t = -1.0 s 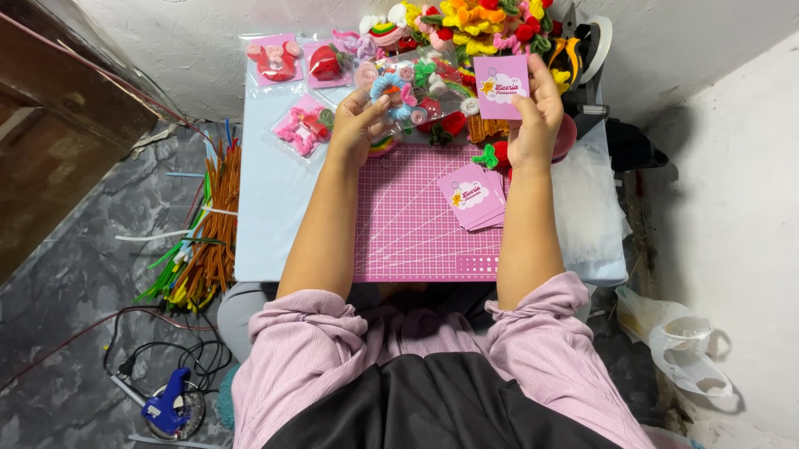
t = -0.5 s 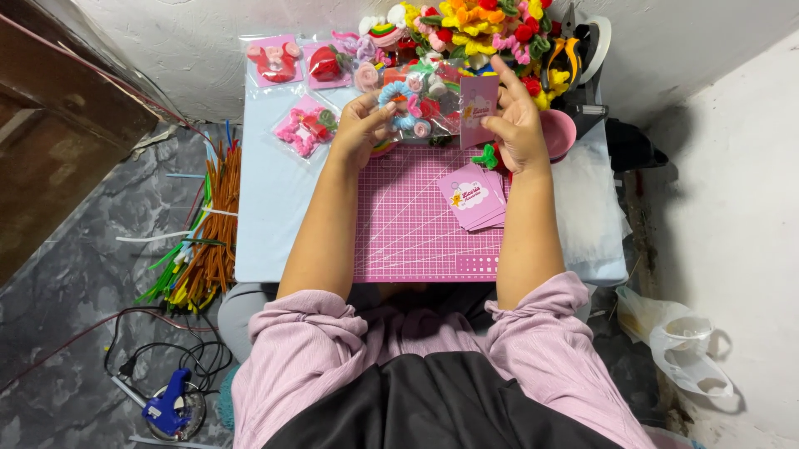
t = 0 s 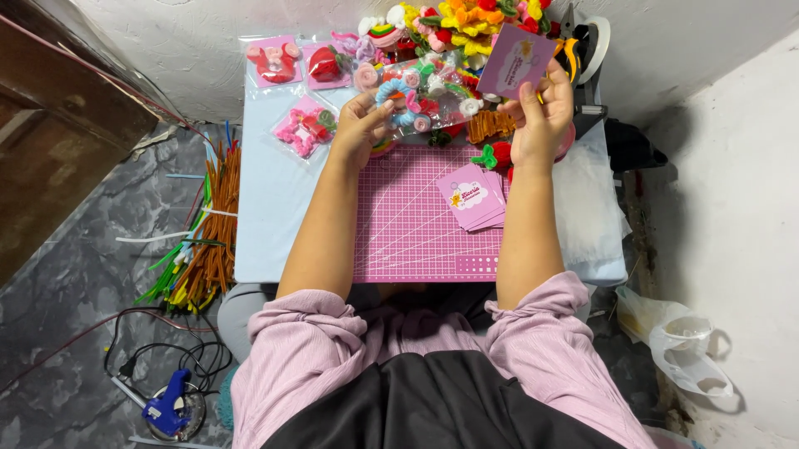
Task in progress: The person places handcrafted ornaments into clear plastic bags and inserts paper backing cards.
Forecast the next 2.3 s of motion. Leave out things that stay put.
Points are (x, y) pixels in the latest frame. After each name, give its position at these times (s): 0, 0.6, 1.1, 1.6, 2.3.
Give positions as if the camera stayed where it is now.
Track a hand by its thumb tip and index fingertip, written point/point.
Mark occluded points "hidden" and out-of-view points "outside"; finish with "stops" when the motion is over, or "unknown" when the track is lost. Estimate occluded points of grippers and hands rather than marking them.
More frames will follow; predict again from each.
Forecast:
pink logo backing card: (516, 62) (463, 95) (445, 106) (433, 113) (419, 114)
clear plastic bag with blue and pink ornament: (415, 99) (417, 108) (420, 114) stops
left hand: (393, 105)/(396, 90) (401, 111)/(403, 95) (411, 114)/(408, 104) stops
right hand: (527, 81)/(547, 59) (488, 96)/(492, 102) (466, 107)/(473, 105) (452, 116)/(459, 112) (447, 113)/(453, 107)

